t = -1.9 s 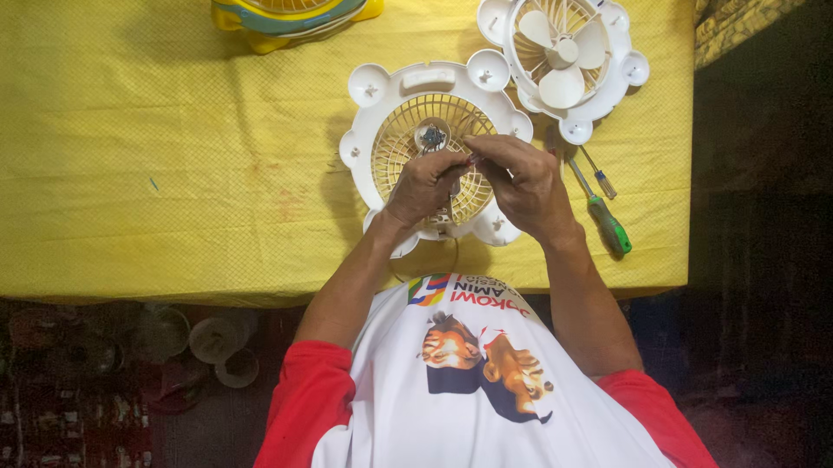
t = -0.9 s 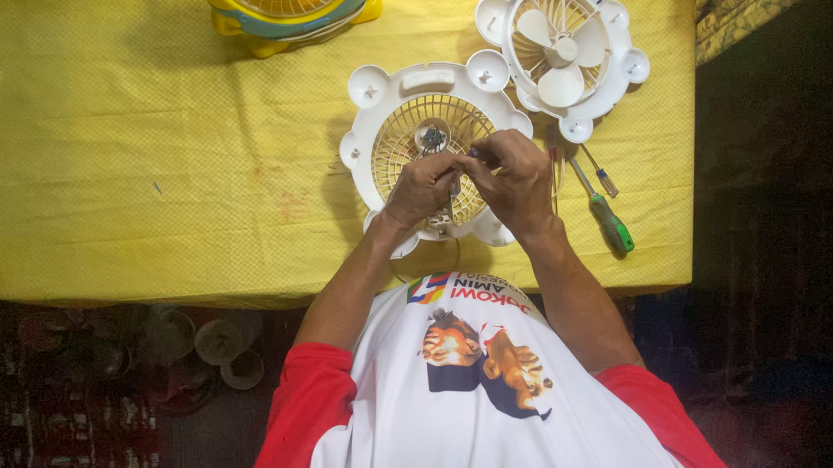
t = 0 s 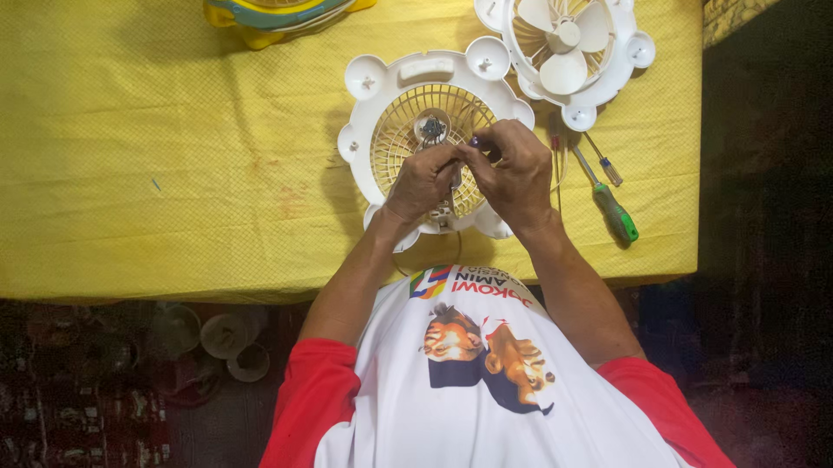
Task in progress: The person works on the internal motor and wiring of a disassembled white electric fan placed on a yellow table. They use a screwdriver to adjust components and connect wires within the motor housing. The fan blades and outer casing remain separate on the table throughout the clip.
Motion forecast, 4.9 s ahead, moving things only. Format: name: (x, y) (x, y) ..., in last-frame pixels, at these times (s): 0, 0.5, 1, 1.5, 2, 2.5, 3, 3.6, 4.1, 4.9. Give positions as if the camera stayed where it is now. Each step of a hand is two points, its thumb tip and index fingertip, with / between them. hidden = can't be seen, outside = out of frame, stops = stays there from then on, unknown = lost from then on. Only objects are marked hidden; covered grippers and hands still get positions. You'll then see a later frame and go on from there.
small screwdriver with clear and red handle: (474, 144) (466, 150) (469, 149) (473, 148) (465, 151) (472, 148) (513, 145) (625, 178) (602, 197) (583, 216)
left hand: (461, 157)/(467, 156) (461, 162)/(467, 148) (461, 167)/(465, 155) (457, 164)/(469, 158) (458, 164)/(465, 155) (459, 166)/(469, 156) (486, 164)/(492, 147) (567, 172)/(581, 153) (560, 216)/(575, 187) (575, 212)/(583, 186)
right hand: (458, 147)/(476, 138) (468, 151)/(465, 131) (462, 160)/(466, 129) (460, 149)/(476, 142) (470, 153)/(462, 127) (466, 151)/(478, 138) (517, 143)/(529, 124) (643, 190)/(654, 184) (608, 209)/(616, 211) (603, 221)/(622, 200)

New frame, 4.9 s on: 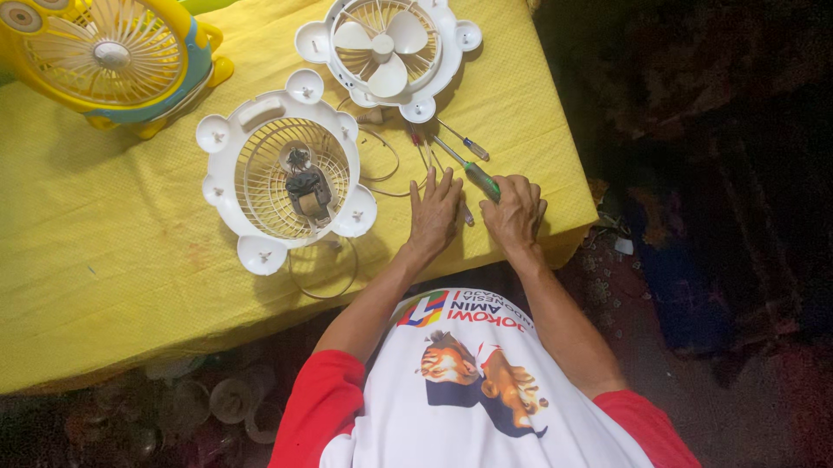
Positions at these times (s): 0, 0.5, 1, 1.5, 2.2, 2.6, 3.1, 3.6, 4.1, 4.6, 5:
large green-handled screwdriver: (476, 174) (478, 174) (477, 158) (347, 162) (248, 168) (252, 167) (248, 167) (250, 168) (248, 170) (250, 179) (242, 181)
left hand: (460, 205)/(458, 180) (465, 202)/(464, 171) (459, 186)/(451, 155) (355, 187)/(333, 159) (296, 189)/(286, 160) (302, 188)/(292, 162) (300, 188)/(290, 161) (298, 189)/(289, 164) (299, 189)/(289, 165) (305, 193)/(291, 167) (308, 195)/(291, 173)
right hand: (485, 206)/(495, 183) (490, 197)/(500, 177) (486, 172)/(510, 144) (360, 175)/(376, 125) (261, 179)/(235, 140) (264, 178)/(241, 140) (262, 178)/(238, 141) (264, 180)/(240, 142) (261, 181)/(236, 144) (265, 195)/(233, 155) (263, 189)/(222, 161)

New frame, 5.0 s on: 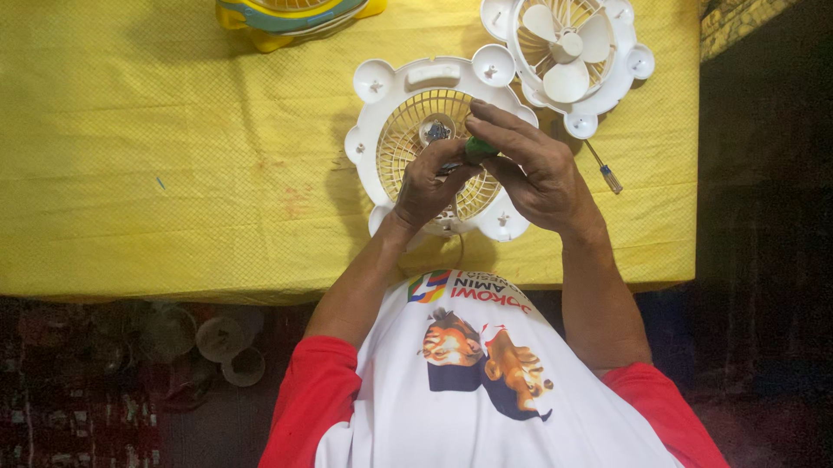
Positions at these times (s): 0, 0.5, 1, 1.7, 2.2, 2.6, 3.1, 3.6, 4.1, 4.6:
large green-handled screwdriver: (475, 151) (484, 147) (481, 140) (484, 140) (480, 145) (483, 140) (486, 134) (483, 140) (484, 144) (490, 136)
right hand: (482, 164)/(470, 124) (459, 154)/(492, 121) (471, 154)/(486, 111) (469, 153)/(495, 113) (475, 163)/(478, 110) (461, 157)/(491, 111) (467, 144)/(498, 109) (474, 156)/(477, 107) (468, 168)/(483, 107) (462, 141)/(496, 108)

